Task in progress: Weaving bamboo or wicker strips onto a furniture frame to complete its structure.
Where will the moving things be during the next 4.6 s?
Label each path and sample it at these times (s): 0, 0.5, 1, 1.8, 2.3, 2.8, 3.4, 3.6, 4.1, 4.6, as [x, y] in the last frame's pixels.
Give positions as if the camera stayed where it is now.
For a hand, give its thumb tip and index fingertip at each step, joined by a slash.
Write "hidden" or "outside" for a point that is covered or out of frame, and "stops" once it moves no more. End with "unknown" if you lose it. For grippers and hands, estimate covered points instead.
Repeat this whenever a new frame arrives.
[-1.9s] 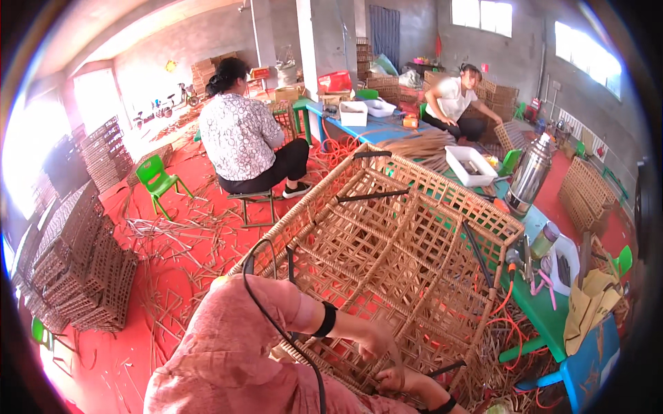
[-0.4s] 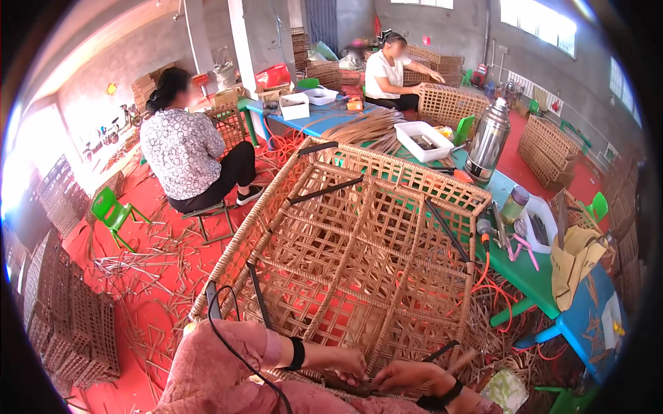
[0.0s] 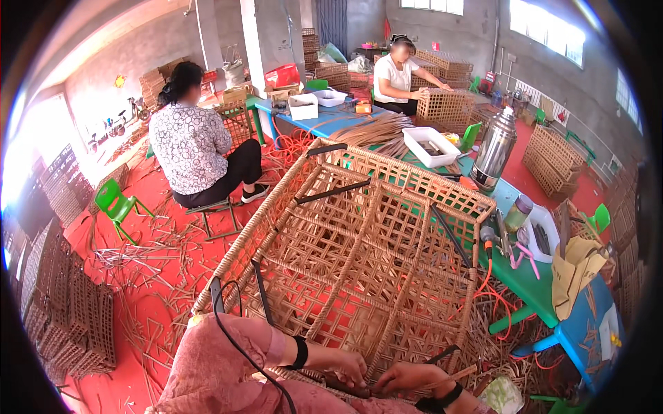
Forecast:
thin brown wicker strip: [371, 391] [388, 390] [415, 389] [413, 360] [412, 365] [404, 364] stops
left hand: [365, 385]/[358, 383] [371, 385]/[365, 383] [370, 383]/[367, 383] [375, 385]/[371, 385] [373, 384]/[370, 382] stops
right hand: [384, 392]/[374, 391] [401, 394]/[394, 387] [448, 384]/[445, 382] [418, 351]/[432, 343] [405, 357]/[399, 357] [396, 365]/[392, 360] [386, 366]/[385, 364] [386, 364]/[383, 363] [391, 368]/[392, 364] [391, 365]/[390, 365]

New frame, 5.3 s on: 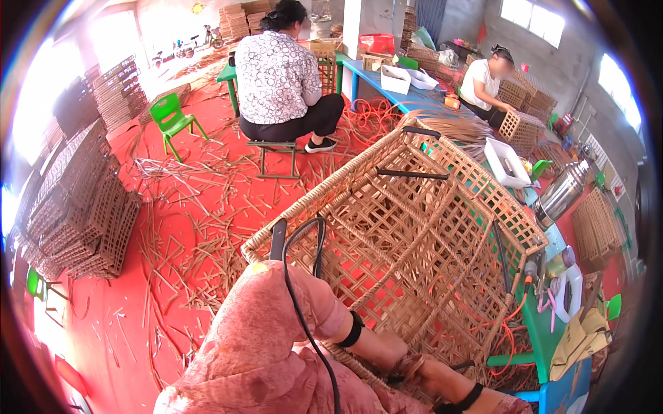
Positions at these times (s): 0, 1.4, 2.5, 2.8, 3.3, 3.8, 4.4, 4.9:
large woven wicker basket frame: [408, 259] [390, 303] [387, 305] [390, 304] [394, 308] [387, 310] stops
thin brown wicker strip: [414, 366] [403, 357] [390, 371] [394, 368] [404, 372] [414, 375] [425, 373] [434, 359]
left hand: [386, 375]/[389, 367] [397, 354]/[385, 345] [385, 347]/[379, 329] [378, 345]/[383, 337] [395, 369]/[410, 364] [389, 376]/[377, 377] stops
right hand: [403, 363]/[402, 362] [404, 370]/[391, 366] [393, 377]/[392, 376] [396, 374]/[396, 373] [404, 378]/[400, 378] [420, 395]/[412, 390] [440, 389]/[423, 386] [453, 344]/[440, 351]

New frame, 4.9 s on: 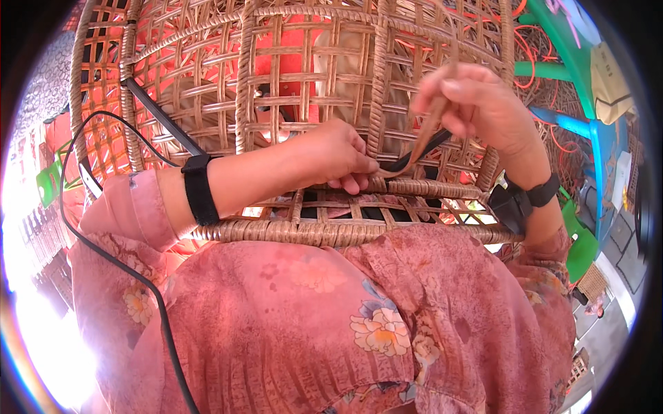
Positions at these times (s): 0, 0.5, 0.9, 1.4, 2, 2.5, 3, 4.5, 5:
thin brown wicker strip: [430, 124] [416, 111] [403, 185] [392, 181] [384, 181] [450, 131] [431, 107] [417, 195] [391, 168]
right hand: [449, 97]/[431, 114] [432, 163]/[439, 169] [414, 173]/[416, 160] [413, 190]/[415, 180] [414, 207]/[411, 199] [469, 128]/[466, 122] [428, 101]/[422, 76] [394, 129]/[398, 120] [412, 171]/[413, 162]

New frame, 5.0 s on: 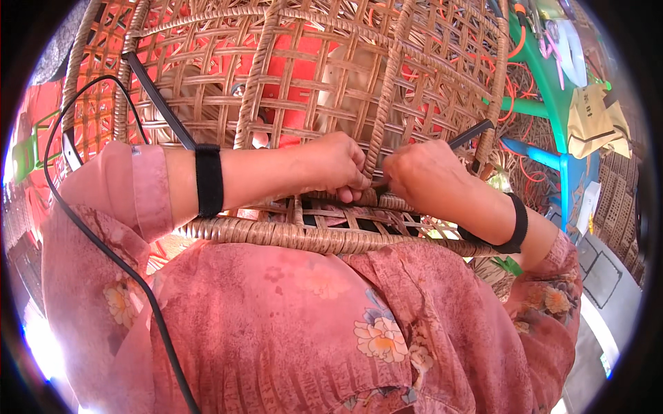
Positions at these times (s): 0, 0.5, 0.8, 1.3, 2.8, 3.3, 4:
large woven wicker basket frame: [309, 83] [307, 81] [305, 80] [306, 81] [305, 93] [322, 93] [270, 123]
thin brown wicker strip: [379, 184] [387, 147] [384, 148] [377, 147] [369, 193] [341, 159] [288, 100]
left hand: [367, 186]/[359, 188] [367, 185]/[360, 189] [368, 185]/[361, 190] [367, 187]/[360, 191] [340, 225]/[324, 220] [240, 217]/[213, 207] [246, 179]/[273, 185]
right hand: [398, 188]/[399, 180] [389, 154]/[389, 133] [380, 154]/[383, 126] [380, 144]/[382, 126] [381, 182]/[388, 172] [363, 207]/[352, 198] [322, 151]/[329, 147]

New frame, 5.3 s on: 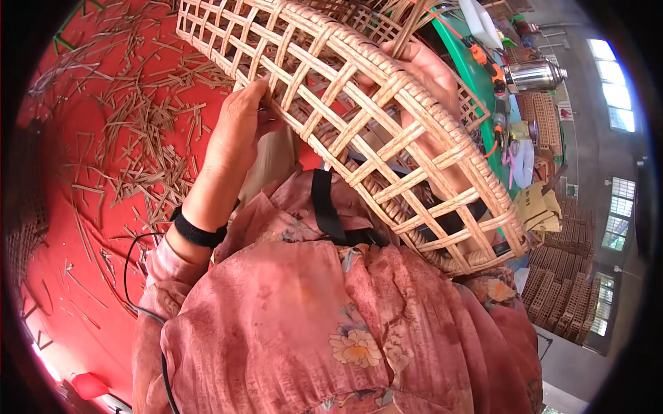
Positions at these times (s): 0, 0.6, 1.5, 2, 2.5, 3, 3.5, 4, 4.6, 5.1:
large woven wicker basket frame: [363, 114] [345, 116] [342, 72] [326, 46] [348, 35] [345, 24] [335, 41] [353, 51] stops
thin brown wicker strip: [412, 23] [418, 8] [430, 2] [444, 27] hidden hidden hidden [452, 65] [445, 61] [446, 64]
left hand: [264, 85]/[274, 99] [235, 85]/[246, 80] [259, 61]/[257, 76] [331, 100]/[339, 85] [340, 84]/[340, 76] unknown
right hand: [396, 61]/[382, 53] [403, 35]/[382, 27] [409, 18]/[402, 16] [426, 32]/[419, 29] [429, 41]/[421, 43] [431, 52]/[422, 56] [419, 59]/[414, 61] [432, 62]/[422, 61] stops

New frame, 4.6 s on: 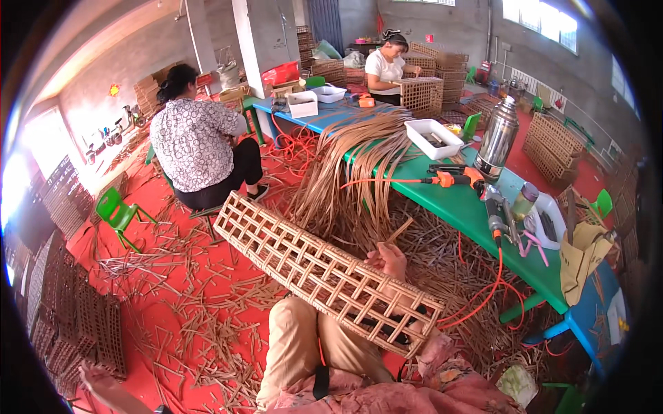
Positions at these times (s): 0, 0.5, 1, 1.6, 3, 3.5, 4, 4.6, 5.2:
large woven wicker basket frame: [323, 271] [323, 271] [325, 272] [330, 270] [332, 262] [321, 271] [326, 270] [327, 271] [342, 261]
thin brown wicker strip: [399, 231] [401, 233] [402, 233] [411, 230] hidden [408, 244] [410, 243] [413, 235] [421, 222]
left hand: [86, 368]/[83, 359] [212, 331]/[214, 331] [148, 396]/[139, 396] outside [157, 335]/[149, 322] [446, 410]/[485, 375] [89, 405]/[85, 396] [275, 336]/[284, 335] [345, 303]/[353, 298]
right hand: [385, 242]/[379, 247] [385, 244]/[382, 249] [385, 244]/[380, 249] [384, 244]/[379, 248] [402, 251]/[392, 262] [390, 259]/[387, 262] [394, 252]/[390, 255] [395, 247]/[390, 251] [404, 231]/[401, 236]

